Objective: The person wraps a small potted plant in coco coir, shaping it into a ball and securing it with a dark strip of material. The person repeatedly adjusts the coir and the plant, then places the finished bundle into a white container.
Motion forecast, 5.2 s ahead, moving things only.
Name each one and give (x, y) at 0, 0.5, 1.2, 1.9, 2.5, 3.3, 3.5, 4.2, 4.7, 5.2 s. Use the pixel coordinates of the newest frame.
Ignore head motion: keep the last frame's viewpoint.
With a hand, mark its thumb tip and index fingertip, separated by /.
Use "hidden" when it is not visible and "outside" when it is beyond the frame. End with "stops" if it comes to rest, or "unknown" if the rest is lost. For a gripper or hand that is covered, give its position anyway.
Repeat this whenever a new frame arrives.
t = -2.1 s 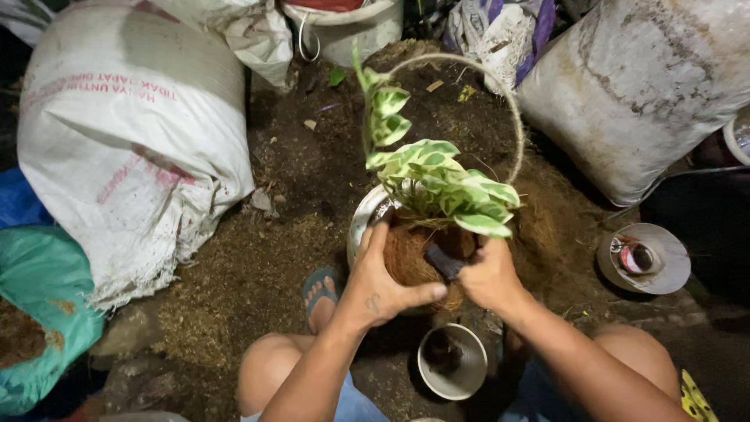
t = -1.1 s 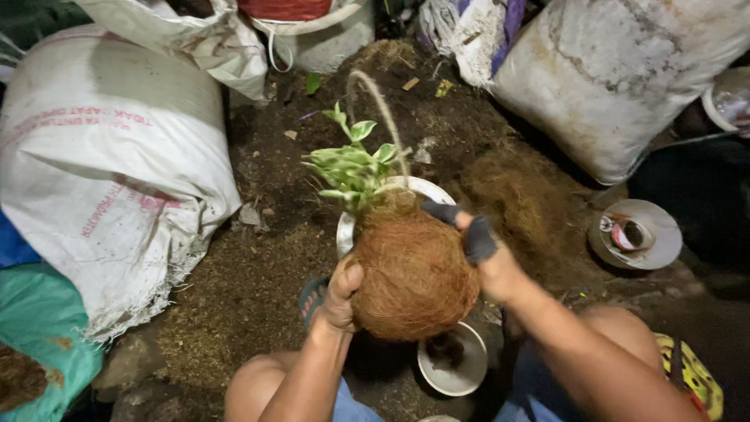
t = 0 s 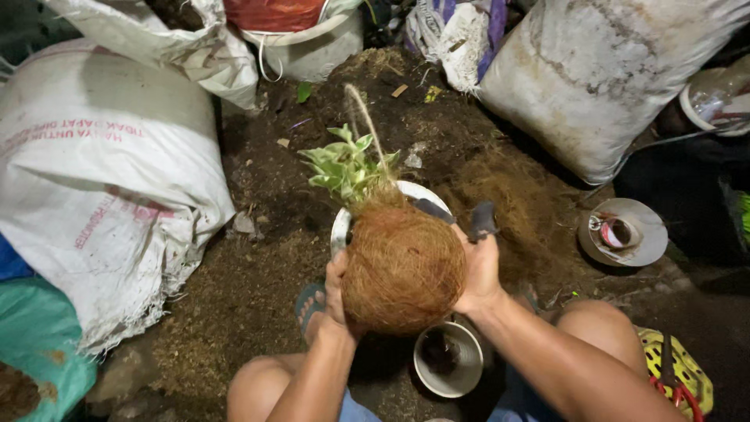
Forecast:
coco coir ball with variegated plant and twine loop: (402, 268) (405, 284) (398, 254) (411, 276) (407, 293) (408, 281) (409, 283) (406, 264) (382, 240) (373, 258)
left hand: (339, 258)/(377, 247) (380, 263)/(384, 248) (396, 299)/(344, 215) (405, 316)/(362, 221) (398, 284)/(391, 242) (367, 265)/(398, 251) (357, 267)/(383, 238) (401, 267)/(384, 239) (391, 242)/(385, 237) (368, 242)/(379, 243)
right hand: (486, 207)/(417, 208) (436, 249)/(427, 245) (448, 236)/(442, 229) (443, 281)/(438, 251) (412, 266)/(417, 227) (448, 225)/(414, 229) (463, 214)/(410, 236) (446, 231)/(433, 228) (426, 220)/(418, 205) (424, 247)/(417, 228)

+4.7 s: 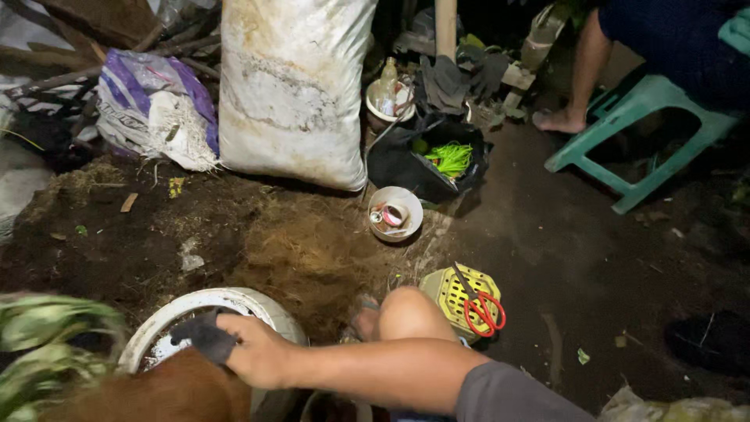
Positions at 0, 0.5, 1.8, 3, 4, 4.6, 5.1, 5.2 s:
coco coir ball with variegated plant and twine loop: (170, 394) (173, 419) (217, 417) (194, 403) (195, 394) (210, 343) (238, 335) (236, 337)
left hand: (192, 380)/(191, 372) (160, 404)/(184, 387) outside/(176, 386) outside/(174, 369) (153, 409)/(141, 364) outside/(147, 356) outside/(91, 379) outside/(90, 375)
right hand: (191, 352)/(179, 338) (223, 366)/(205, 351) (226, 381)/(204, 349) (212, 361)/(214, 305) (233, 306)/(186, 351) (279, 288)/(263, 273) (294, 288)/(285, 286) (296, 291)/(289, 289)

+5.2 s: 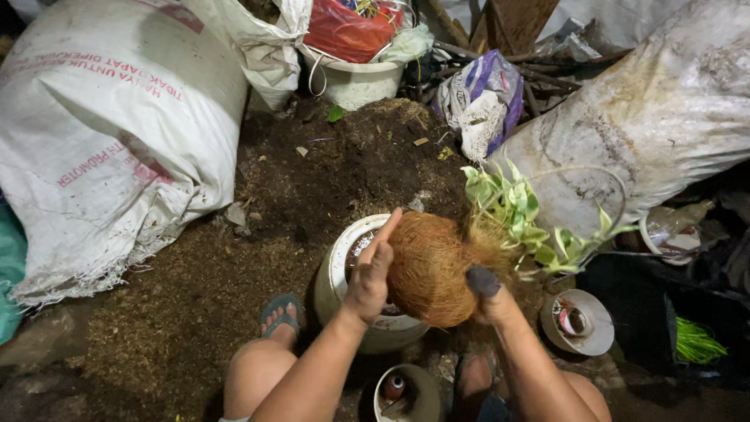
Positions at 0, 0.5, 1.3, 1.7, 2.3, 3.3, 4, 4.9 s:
coco coir ball with variegated plant and twine loop: (434, 266) (447, 278) (436, 282) (428, 298) (419, 295) (439, 277) (430, 291) (430, 294)
left hand: (381, 252)/(390, 206) (348, 227)/(391, 220) (438, 301)/(399, 221) (447, 298)/(430, 251) (427, 275)/(395, 254) (401, 271)/(394, 243) (435, 295)/(400, 246) (383, 271)/(390, 237)
right hand: (467, 279)/(460, 273) (479, 269)/(459, 258) (458, 283)/(455, 258) (430, 276)/(428, 241) (435, 259)/(420, 255) (488, 248)/(451, 241) (483, 243)/(439, 244) (481, 278)/(466, 263)

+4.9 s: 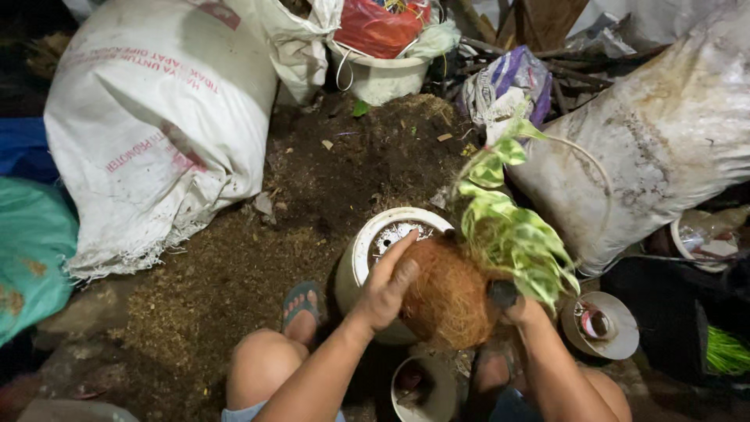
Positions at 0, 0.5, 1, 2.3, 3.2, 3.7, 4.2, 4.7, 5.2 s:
coco coir ball with variegated plant and twine loop: (450, 290) (441, 296) (431, 293) (434, 314) (431, 298) (424, 296) (411, 284) (384, 251) (402, 292)
left hand: (406, 260)/(413, 230) (440, 292)/(409, 223) (446, 320)/(390, 236) (442, 303)/(436, 275) (432, 291)/(419, 273) (426, 318)/(422, 281) (395, 283)/(405, 262) (342, 230)/(367, 216) (359, 258)/(373, 240)
right hand: (502, 278)/(487, 263) (463, 299)/(459, 273) (462, 291)/(458, 272) (444, 286)/(436, 266) (436, 314)/(443, 256) (455, 297)/(451, 268) (465, 319)/(445, 261) (459, 277)/(426, 293) (543, 238)/(534, 233)

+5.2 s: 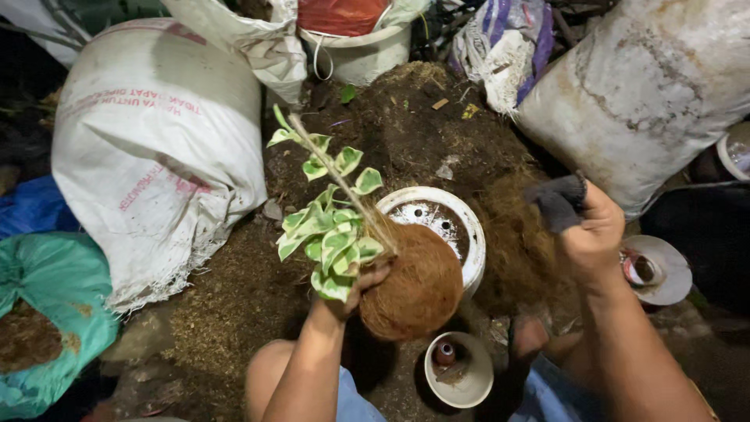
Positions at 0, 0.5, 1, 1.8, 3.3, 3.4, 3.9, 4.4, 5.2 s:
coco coir ball with variegated plant and twine loop: (409, 280) (425, 311) (402, 242) (372, 214) (434, 277) (418, 261) (434, 279) (410, 242) (453, 261)
left hand: (358, 254)/(373, 233) (373, 266)/(396, 245) (346, 230)/(376, 208) (321, 207)/(342, 195) (393, 262)/(397, 238) (372, 246)/(385, 227) (392, 262)/(398, 247) (375, 254)/(387, 250) (394, 267)/(396, 276)
right hand: (546, 199)/(535, 196) (595, 170)/(592, 170) (420, 286)/(412, 268) (505, 316)/(497, 299) (457, 214)/(445, 208) (419, 268)/(411, 249) (487, 202)/(477, 199) (446, 353)/(431, 338) (501, 205)/(492, 202)

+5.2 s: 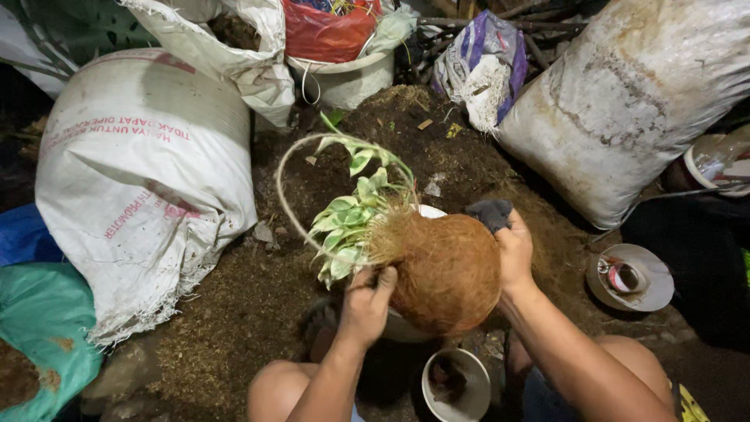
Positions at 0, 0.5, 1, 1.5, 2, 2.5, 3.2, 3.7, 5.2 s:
coco coir ball with variegated plant and twine loop: (443, 272) (419, 290) (392, 252) (416, 283) (403, 279) (387, 258) (381, 259) (431, 310) (416, 314)
left hand: (385, 280)/(388, 289) (379, 280)/(388, 258) (348, 253)/(369, 234) (360, 274)/(390, 251) (359, 282)/(377, 243) (333, 265)/(364, 242) (325, 253)/(363, 231) (369, 287)/(397, 258) (394, 299)/(401, 239)
right hand: (486, 214)/(476, 212) (484, 217)/(475, 211) (416, 328)/(405, 315) (448, 222)/(435, 217) (484, 304)/(462, 288) (411, 358)/(403, 344) (422, 372)/(416, 350) (479, 236)/(465, 238) (464, 273)/(452, 263)

